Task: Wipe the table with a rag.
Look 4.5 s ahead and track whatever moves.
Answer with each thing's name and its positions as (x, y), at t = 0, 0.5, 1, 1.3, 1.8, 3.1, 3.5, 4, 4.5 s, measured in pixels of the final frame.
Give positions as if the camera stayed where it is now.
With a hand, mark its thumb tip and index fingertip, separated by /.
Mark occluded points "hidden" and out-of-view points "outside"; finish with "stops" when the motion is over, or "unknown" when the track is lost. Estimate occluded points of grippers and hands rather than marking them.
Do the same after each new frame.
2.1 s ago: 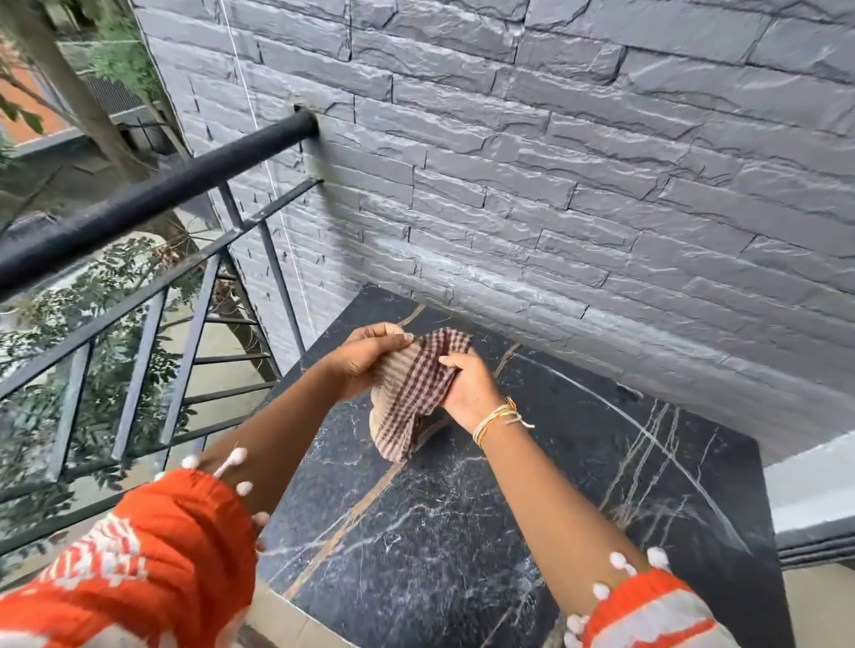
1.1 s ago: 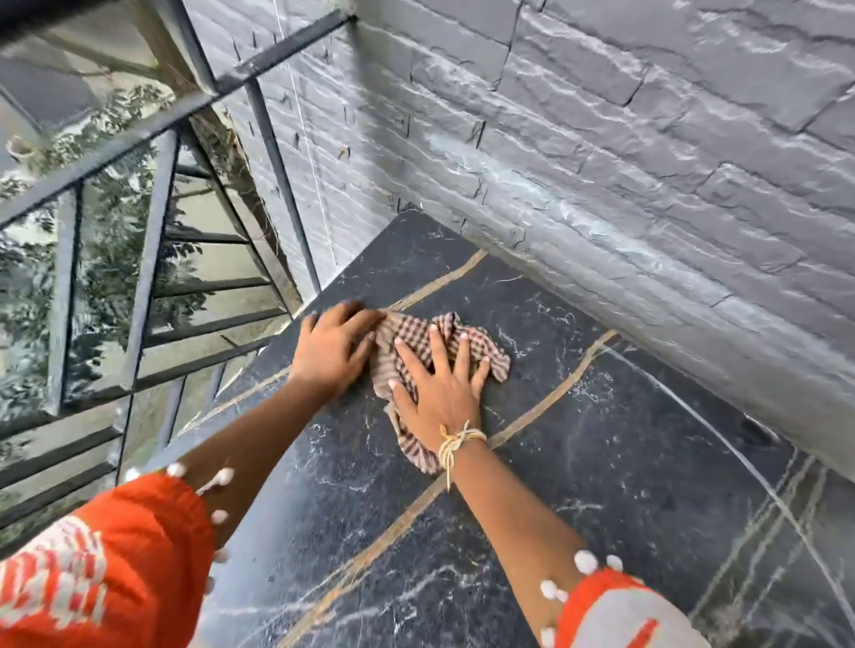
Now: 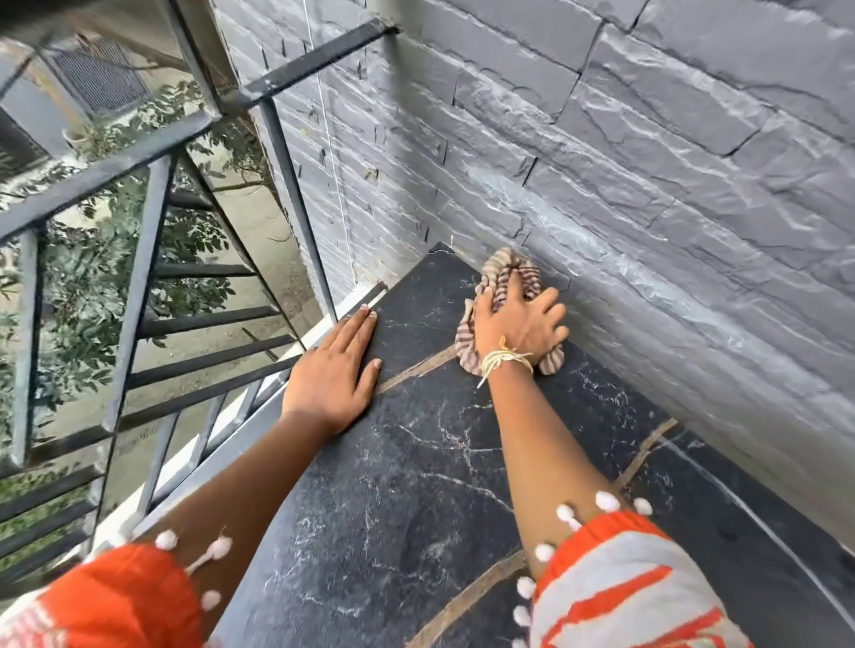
checkered rag: (508, 310) (505, 362) (450, 386) (550, 419) (401, 423) (524, 494) (330, 500) (451, 521) (343, 521)
left hand: (378, 358)/(371, 312) (377, 359)/(372, 315) (370, 362)/(366, 321) (339, 417)/(339, 372) (295, 495)/(272, 440) (247, 592)/(236, 520) (197, 624)/(187, 552) (179, 640)/(159, 570) (176, 637)/(154, 574)
right hand: (486, 294)/(516, 281) (489, 354)/(508, 324) (423, 389)/(449, 359) (534, 413)/(566, 389) (368, 434)/(391, 393) (502, 494)/(540, 467) (297, 510)/(341, 460) (437, 540)/(476, 497) (314, 532)/(353, 478)

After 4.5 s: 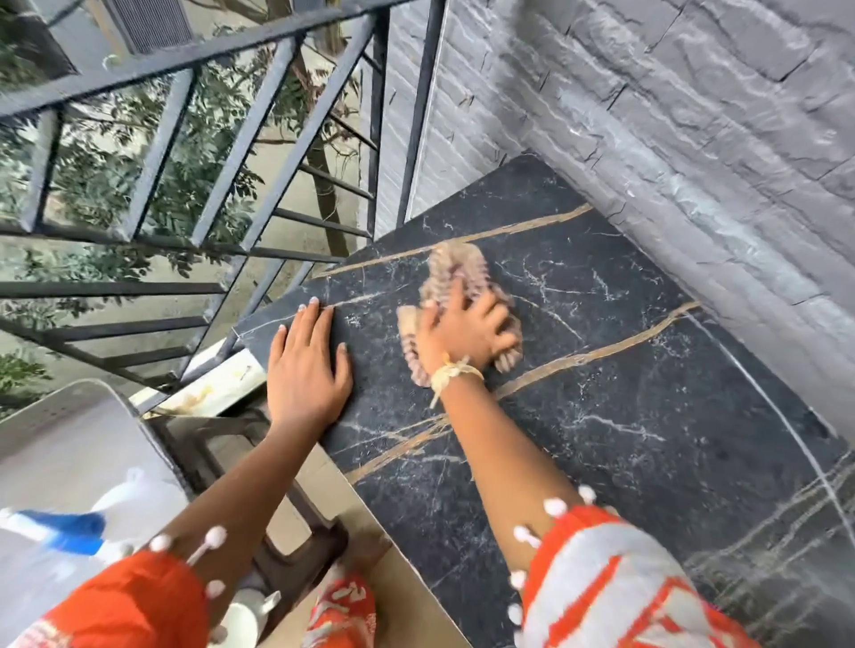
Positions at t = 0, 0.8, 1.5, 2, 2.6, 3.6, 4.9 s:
checkered rag: (454, 307) (500, 309) (484, 334) (272, 341) (517, 378) (620, 276) (568, 220)
left hand: (340, 348)/(323, 310) (307, 341)/(251, 319) (268, 352)/(297, 349) (214, 350)/(287, 347) (319, 401)/(299, 405) (450, 343)/(441, 316) (279, 333)/(266, 305)
right hand: (436, 307)/(464, 282) (483, 301)/(520, 292) (463, 330)/(496, 314) (267, 362)/(270, 317) (501, 384)/(527, 355) (612, 282)/(623, 258) (548, 224)/(570, 212)

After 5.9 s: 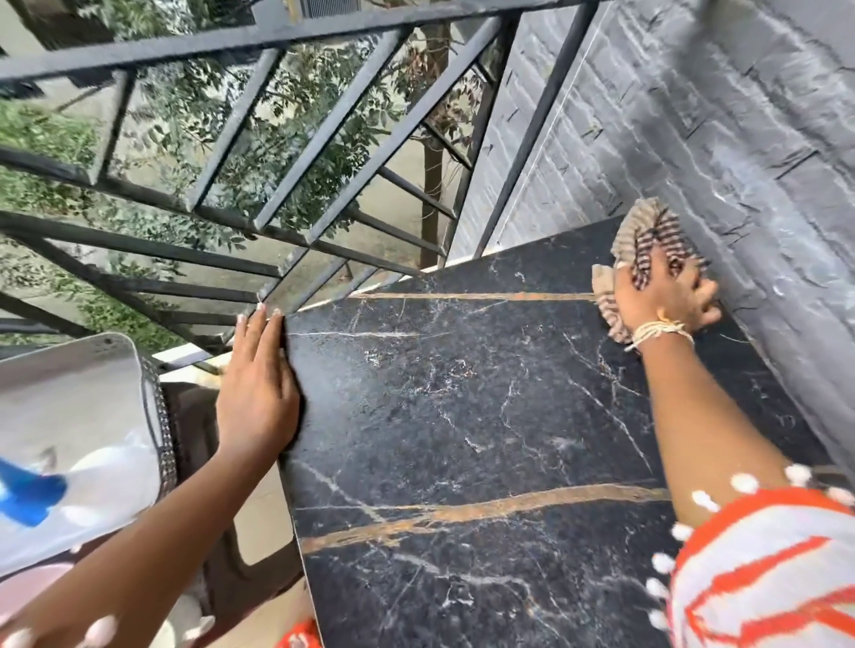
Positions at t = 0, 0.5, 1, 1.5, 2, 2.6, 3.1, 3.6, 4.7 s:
checkered rag: (644, 267) (380, 475) (715, 367) (300, 321) (378, 446) (679, 377) (431, 519) (727, 371) (382, 583)
left hand: (276, 352)/(273, 314) (276, 352)/(268, 317) (274, 400)/(280, 391) (272, 401)/(320, 399) (266, 425)/(329, 425) (270, 429)/(287, 439) (365, 450)/(362, 401) (386, 461)/(395, 415) outside
right hand: (610, 270)/(645, 255) (385, 532)/(359, 468) (690, 376)/(730, 364) (279, 375)/(285, 322) (393, 501)/(368, 443) (644, 407)/(676, 383) (433, 609)/(426, 532) (726, 393)/(760, 374) outside

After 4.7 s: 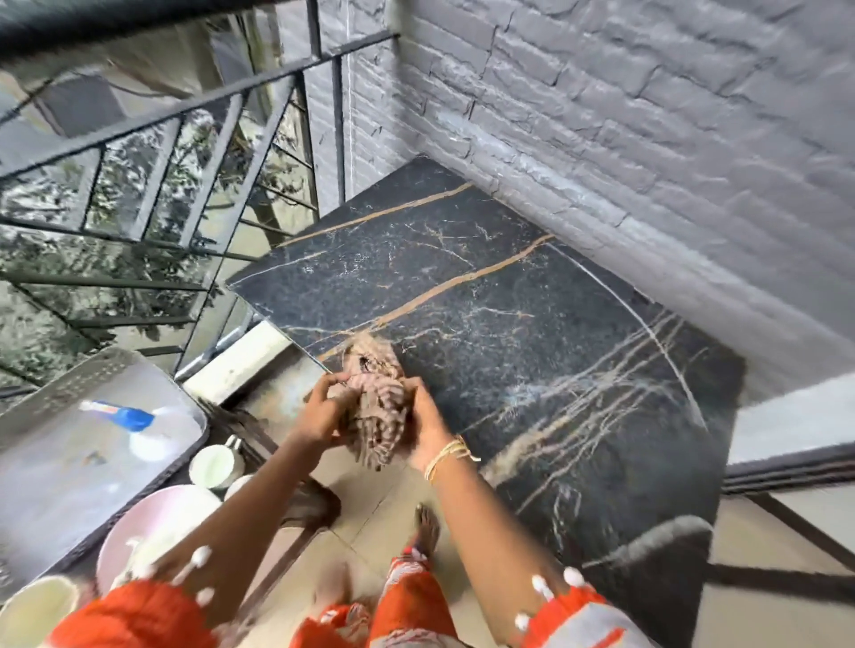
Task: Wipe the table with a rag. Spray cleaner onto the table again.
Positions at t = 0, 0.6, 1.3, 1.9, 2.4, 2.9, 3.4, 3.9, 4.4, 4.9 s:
checkered rag: (374, 401) (351, 493) (125, 509) (93, 468) (87, 466) (87, 466) (87, 466) hidden hidden hidden
white spray bottle with blue nozzle: (150, 430) (150, 430) (150, 430) (150, 430) (152, 418) (312, 393) (550, 405) (598, 365) (624, 377) (672, 420)
left hand: (356, 390)/(354, 382) (359, 505)/(352, 495) (70, 518)/(61, 510) (56, 492)/(59, 484) (113, 434)/(118, 423) (301, 380)/(307, 393) (548, 379)/(539, 417) (529, 308)/(532, 314) (550, 309)/(560, 316) (563, 360)/(573, 338)
right hand: (398, 378)/(362, 398) (358, 489)/(364, 489) (73, 512)/(90, 517) (124, 462)/(142, 458) (135, 412)/(165, 407) (317, 327)/(328, 345) (566, 344)/(564, 344) (618, 295)/(603, 316) (664, 316)/(640, 335) (735, 371)/(699, 388)

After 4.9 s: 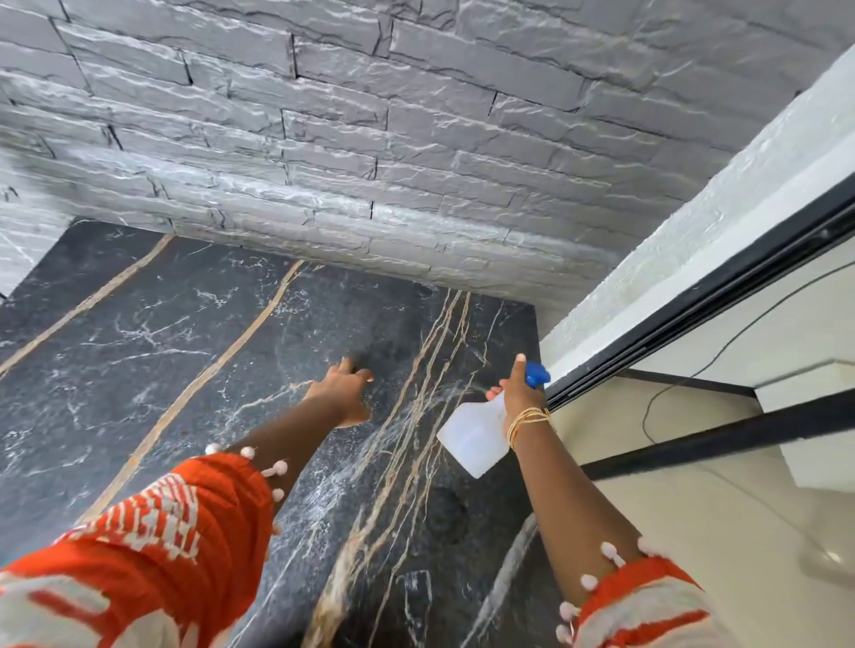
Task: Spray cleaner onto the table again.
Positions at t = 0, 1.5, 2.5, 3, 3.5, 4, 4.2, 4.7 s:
white spray bottle with blue nozzle: (485, 428) (359, 438) (460, 524) (505, 559) (387, 618) (361, 638) (400, 637) outside
left hand: (362, 417)/(367, 379) (308, 462)/(308, 383) (343, 521)/(337, 459) (354, 560)/(343, 488) (282, 589)/(269, 519) (252, 618)/(244, 542) (270, 622)/(260, 547) outside/(333, 592)
right hand: (515, 357)/(496, 380) (346, 351)/(341, 383) (474, 441)/(461, 465) (527, 480)/(514, 498) (372, 518)/(367, 540) (360, 532)/(354, 563) (414, 535)/(405, 566) (555, 627)/outside

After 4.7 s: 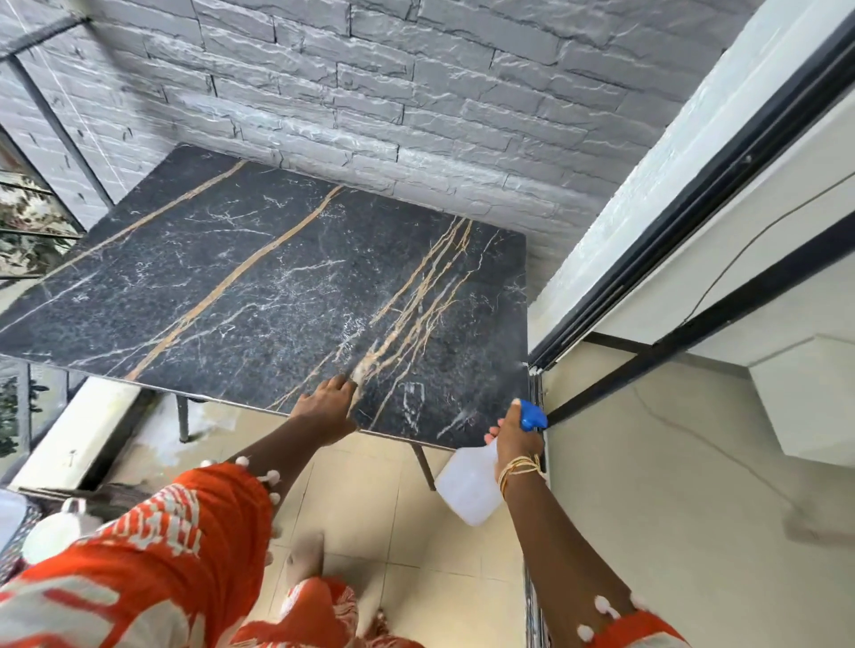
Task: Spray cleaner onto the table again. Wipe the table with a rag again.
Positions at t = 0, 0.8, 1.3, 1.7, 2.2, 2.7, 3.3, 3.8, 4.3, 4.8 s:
white spray bottle with blue nozzle: (480, 472) (386, 517) (228, 548) (221, 528) (419, 440) (414, 420) (176, 502) outside outside outside
left hand: (357, 424)/(353, 381) (319, 481)/(302, 431) (144, 546)/(137, 500) (140, 518)/(139, 459) (308, 416)/(305, 375) (313, 411)/(308, 372) (84, 539)/(69, 495) outside outside outside
right hand: (510, 402)/(497, 421) (362, 433)/(364, 452) (176, 464)/(177, 484) (222, 431)/(218, 455) (427, 366)/(420, 385) (420, 347)/(415, 363) (83, 461)/(106, 451) outside outside outside

